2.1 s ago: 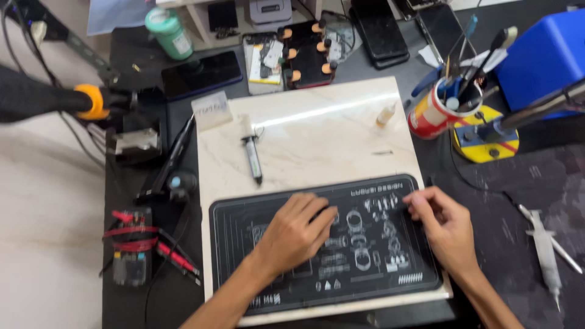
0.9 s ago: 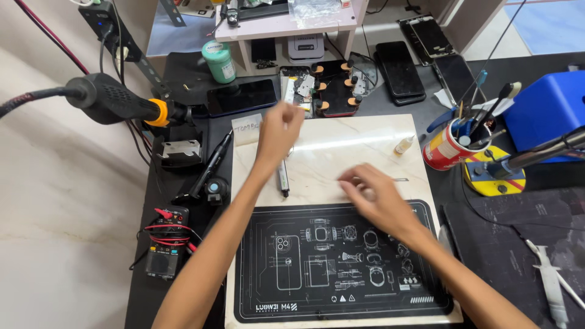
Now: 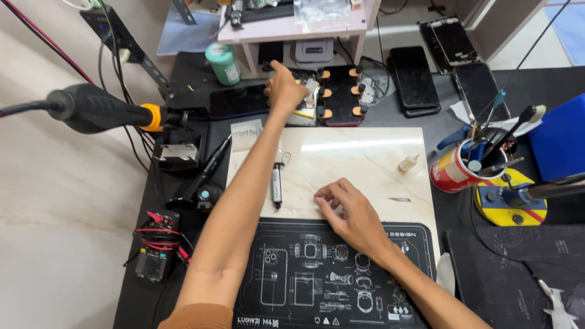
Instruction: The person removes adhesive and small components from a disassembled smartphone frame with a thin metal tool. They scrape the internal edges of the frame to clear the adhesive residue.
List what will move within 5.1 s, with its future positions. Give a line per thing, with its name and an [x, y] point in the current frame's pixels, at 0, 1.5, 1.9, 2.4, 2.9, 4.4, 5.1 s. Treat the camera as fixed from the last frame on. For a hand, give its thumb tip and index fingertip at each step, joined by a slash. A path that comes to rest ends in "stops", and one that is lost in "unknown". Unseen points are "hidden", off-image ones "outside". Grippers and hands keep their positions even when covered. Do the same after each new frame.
silver smartphone frame: [304, 98] [322, 150] [412, 270] [423, 286] [418, 290] [396, 283] [397, 284]
yellow-edged battery with circuit board: [307, 99] [323, 152] [414, 276] [424, 293] [420, 295] [399, 287] [400, 286]
left hand: [310, 93]/[274, 61] [327, 141]/[327, 133] [425, 269]/[421, 245] [437, 289]/[430, 261] [433, 292]/[428, 260] [403, 287]/[400, 255] [404, 289]/[400, 255]
right hand: [318, 202]/[318, 198] [370, 198]/[366, 197] outside outside outside outside outside/[510, 328]

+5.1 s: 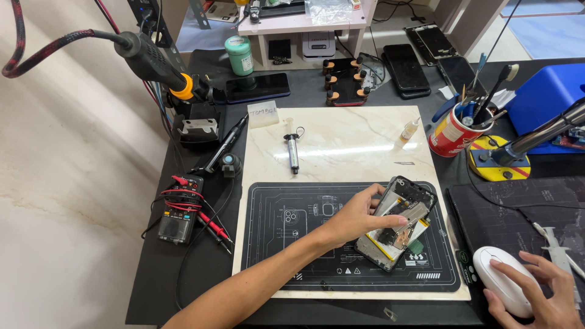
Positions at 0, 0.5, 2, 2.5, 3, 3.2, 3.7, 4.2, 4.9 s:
silver smartphone frame: [396, 224] [396, 224] [399, 221] [397, 220] [396, 221] [397, 221] [385, 213] [355, 220] [353, 215]
yellow-edged battery with circuit board: [399, 227] [399, 228] [396, 225] [395, 225] [394, 226] [395, 225] [384, 217] [355, 226] [360, 221]
white computer mouse: [507, 281] [509, 282] [513, 271] [509, 269] [505, 270] [504, 271] [509, 265] [515, 260] [515, 260]
left hand: [402, 221]/[396, 202] [403, 221]/[397, 202] [407, 216]/[401, 198] [407, 217]/[399, 198] [406, 216]/[398, 198] [406, 216]/[399, 198] [394, 204]/[383, 189] [366, 214]/[348, 193] [345, 189]/[339, 174]
right hand: [489, 295]/[496, 268] [492, 295]/[496, 269] [494, 291]/[504, 256] [490, 291]/[496, 259] [483, 293]/[493, 261] [483, 294]/[493, 262] [479, 284]/[498, 248] [374, 245]/[389, 192] [373, 218]/[383, 192]

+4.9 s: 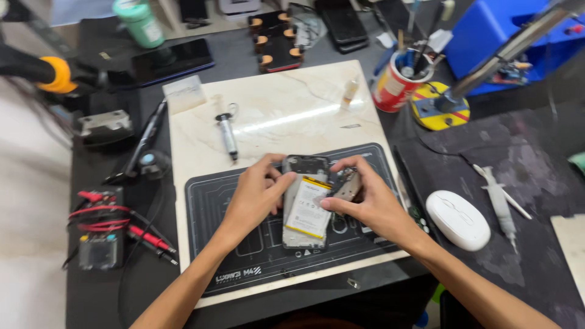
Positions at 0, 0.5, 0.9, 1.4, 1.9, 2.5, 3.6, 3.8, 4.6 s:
silver smartphone frame: [305, 203] [310, 208] [316, 210] [312, 209] [302, 200] [310, 205] [295, 208] [321, 208] hidden
yellow-edged battery with circuit board: [315, 204] [343, 193] [366, 193] [360, 191] [365, 178] stops
gray phone back cover with black rim: hidden hidden hidden hidden hidden [324, 204] [331, 209] [351, 213] hidden
left hand: [294, 176]/[286, 159] [293, 179]/[291, 160] [291, 177]/[290, 157] [289, 176]/[287, 156] [282, 173]/[281, 154] [320, 197]/[289, 152] [301, 190]/[280, 164] [328, 177]/[313, 166] outside
right hand: [326, 205]/[334, 174] [349, 196]/[351, 167] [362, 206]/[360, 167] [349, 200]/[355, 156] [322, 221]/[327, 176] [321, 224]/[314, 195] [323, 217]/[323, 203] [334, 216]/[340, 216] outside

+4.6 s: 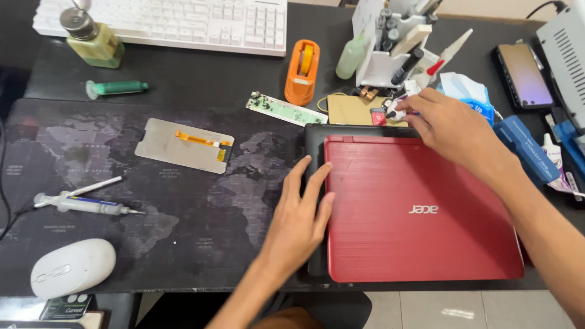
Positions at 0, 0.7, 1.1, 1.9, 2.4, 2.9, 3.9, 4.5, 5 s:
white and purple glue tube: [403, 103] [341, 146] [254, 201] [188, 252] outside outside outside outside outside
left hand: [332, 195]/[327, 164] [322, 174]/[307, 141] [243, 201]/[250, 195] [185, 251]/[187, 239] outside outside outside outside outside
right hand: [407, 117]/[401, 107] [338, 154]/[355, 131] [270, 200]/[269, 175] [258, 202]/[256, 182] outside outside outside outside outside

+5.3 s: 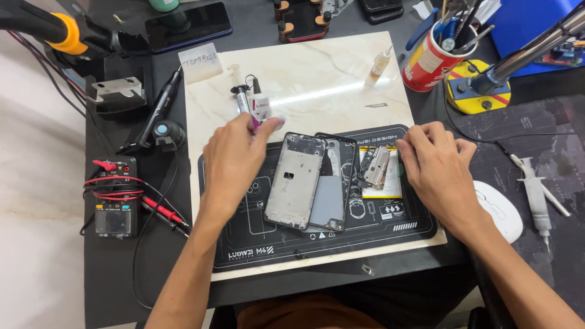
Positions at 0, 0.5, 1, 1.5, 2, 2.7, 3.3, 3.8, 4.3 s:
white computer mouse: [495, 210] [495, 210] [495, 210] [495, 210] [495, 210] [507, 216] [510, 214] [528, 207] [527, 201]
white and purple glue tube: [261, 107] [253, 126] stops
thin metal scraping knife: [543, 188] [543, 188] [543, 188] [543, 188] [545, 188] [548, 187] [580, 194] outside outside
left hand: [276, 120]/[262, 136] [264, 111]/[239, 115] [323, 155]/[300, 137] [323, 152]/[302, 135] [305, 152]/[294, 140] [494, 223]/[491, 201] [489, 231]/[546, 200] [498, 218]/[578, 188] [351, 185]/[391, 163]
right hand: [400, 146]/[404, 144] [407, 154]/[407, 149] [481, 75]/[495, 55] [490, 31]/[499, 18] [527, 139]/[524, 118] [584, 235]/outside outside [582, 212]/outside outside

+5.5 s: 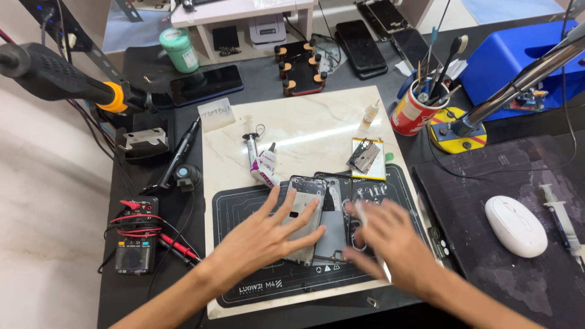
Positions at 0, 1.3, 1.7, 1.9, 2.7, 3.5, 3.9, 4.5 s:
silver smartphone frame: [301, 219] [346, 243] [335, 233] stops
thin metal scraping knife: [373, 239] [416, 221] [426, 266] [417, 281] [417, 290] [409, 289] [417, 284] [411, 277]
left hand: [285, 241]/[327, 225] [334, 261]/[362, 225] [324, 237]/[347, 214] [323, 237]/[346, 213] [321, 236]/[345, 214] [320, 235]/[345, 213] [319, 236]/[346, 214] [317, 239]/[339, 217]
right hand: [349, 255]/[365, 241] [403, 214]/[390, 200] [396, 254]/[394, 243] [388, 268]/[390, 259] [391, 273]/[399, 267] [381, 281]/[386, 271] [385, 270]/[394, 263] [381, 264]/[387, 256]

